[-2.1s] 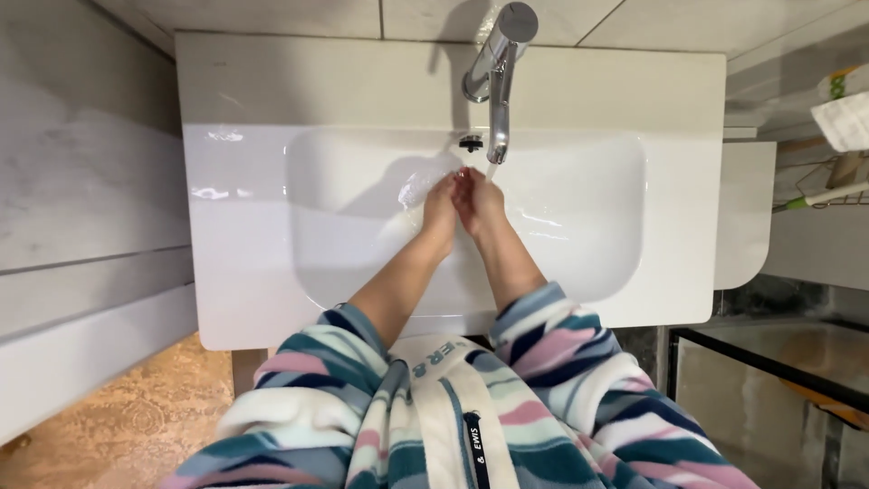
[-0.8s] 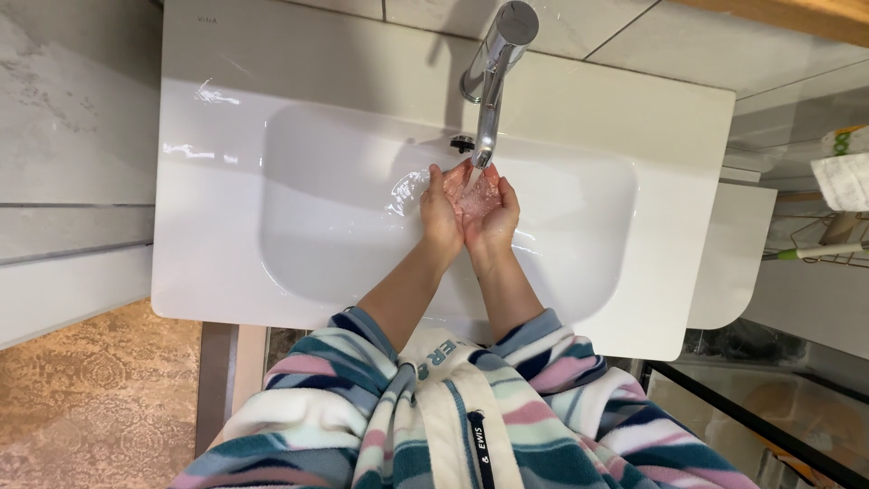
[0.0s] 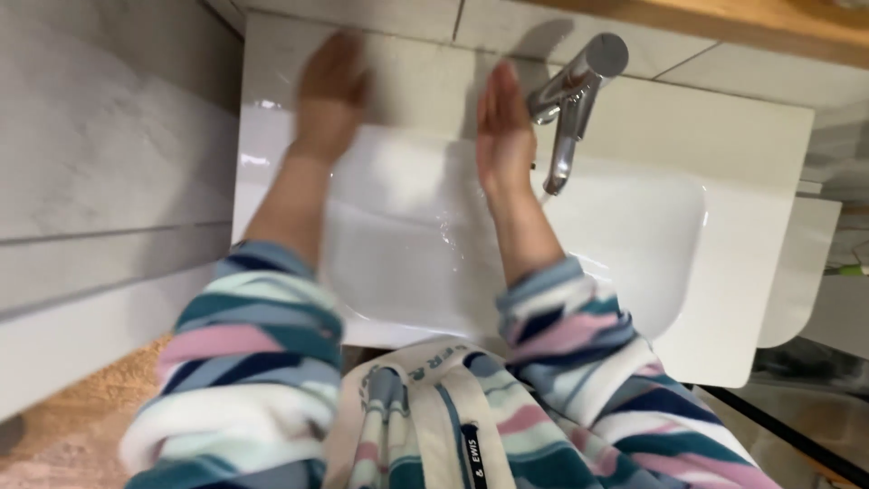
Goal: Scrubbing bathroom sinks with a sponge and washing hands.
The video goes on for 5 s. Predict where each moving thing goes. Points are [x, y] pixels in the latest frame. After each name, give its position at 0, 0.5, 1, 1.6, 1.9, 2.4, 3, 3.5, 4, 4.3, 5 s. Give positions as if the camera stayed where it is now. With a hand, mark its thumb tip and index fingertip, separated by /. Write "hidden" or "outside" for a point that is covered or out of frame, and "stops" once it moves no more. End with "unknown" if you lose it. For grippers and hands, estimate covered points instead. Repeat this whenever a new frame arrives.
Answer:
left hand: [366, 73]/[358, 36] [340, 93]/[348, 43] [486, 168]/[515, 136] [492, 241]/[526, 211] [439, 275]/[462, 249] [269, 243]/[238, 210] [507, 196]/[514, 179] [510, 241]/[514, 215] [303, 357]/[325, 264] [404, 352]/[403, 294] [564, 173]/[588, 195]
right hand: [522, 89]/[509, 61] [534, 211]/[526, 211] [533, 219]/[525, 223] [565, 205]/[566, 186] [577, 129]/[578, 117] [524, 188]/[511, 199] [548, 199]/[540, 198] [535, 198]/[524, 192] [470, 199]/[451, 198] [527, 185]/[505, 190] [583, 270]/[561, 254]

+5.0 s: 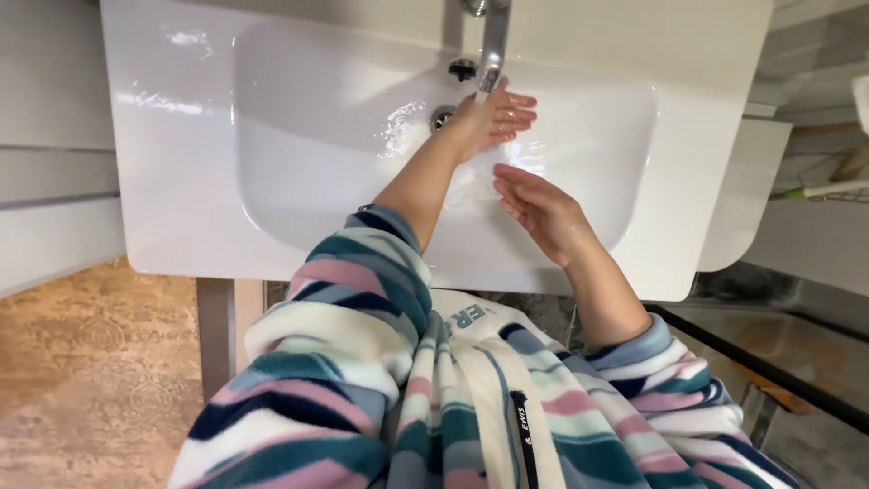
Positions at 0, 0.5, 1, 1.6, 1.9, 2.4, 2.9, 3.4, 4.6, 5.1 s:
left hand: [507, 81]/[535, 108] [436, 69]/[473, 72] [230, 236]/[231, 177] [448, 174]/[454, 165] [475, 110]/[484, 136] [454, 86]/[453, 97] [457, 95]/[454, 106] [432, 101]/[432, 137] [239, 282]/[272, 213] [331, 283]/[341, 230]
right hand: [522, 182]/[500, 168] [473, 101]/[464, 107] [476, 100]/[471, 97] [544, 184]/[546, 180] [508, 144]/[508, 141] [532, 266]/[560, 245] [592, 210]/[674, 220] [611, 57]/[662, 17] [447, 95]/[423, 90] [430, 82]/[412, 88]

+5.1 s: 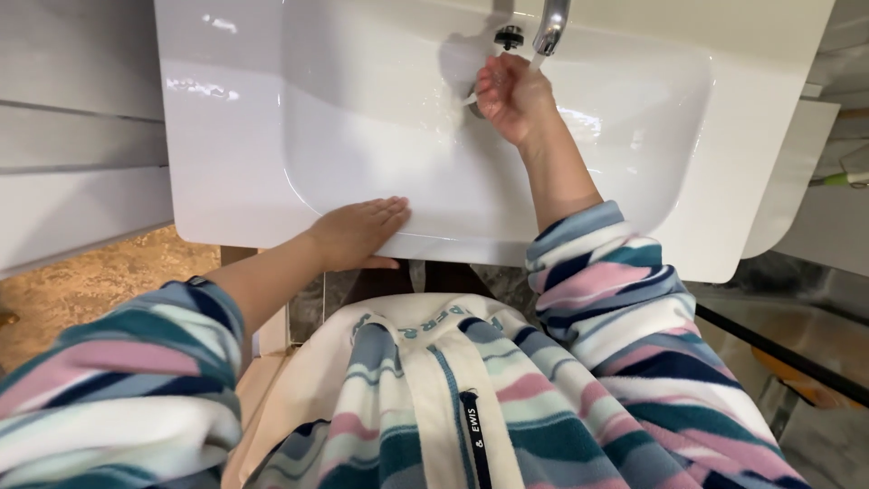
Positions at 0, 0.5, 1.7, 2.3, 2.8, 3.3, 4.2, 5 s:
left hand: [401, 264]/[410, 211] [578, 257]/[562, 215] [370, 171]/[346, 118] [471, 128]/[476, 112] [481, 85]/[488, 75] [526, 50]/[543, 65] [524, 99]/[506, 125] [397, 196]/[394, 156]
right hand: [509, 60]/[492, 65] [583, 95]/[586, 104] [491, 94]/[481, 105] [519, 84]/[494, 76] [517, 99]/[500, 91] [646, 44]/[631, 47] [678, 93]/[751, 60] [494, 72]/[477, 63]

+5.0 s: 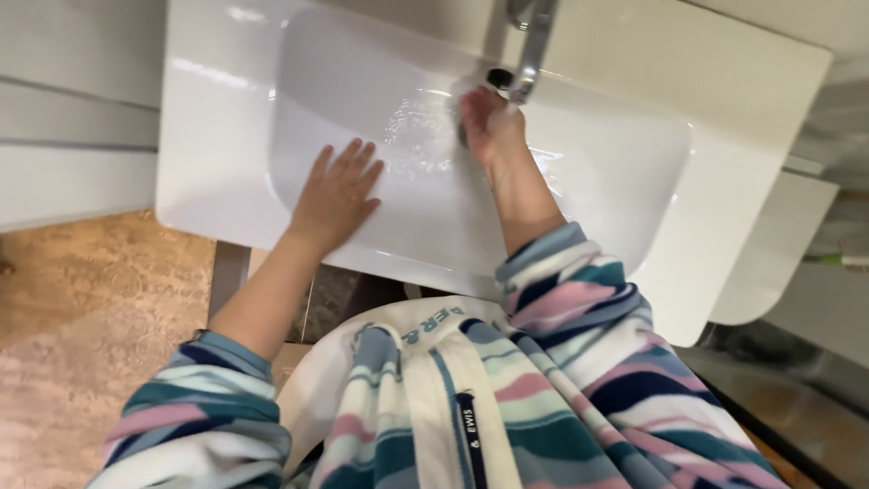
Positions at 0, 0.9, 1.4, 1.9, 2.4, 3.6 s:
black and chrome sink plug: [500, 79] [500, 79] [500, 79] [500, 79] [467, 139] [501, 88]
left hand: [377, 203]/[380, 165] outside [428, 3]/outside [450, 167]/[466, 132] [388, 205]/[397, 172] [349, 196]/[342, 174]
right hand: [492, 100]/[476, 89] [488, 147]/[463, 143] [490, 121]/[467, 118] [500, 143]/[494, 139] [465, 153]/[478, 125] [546, 76]/[528, 82]

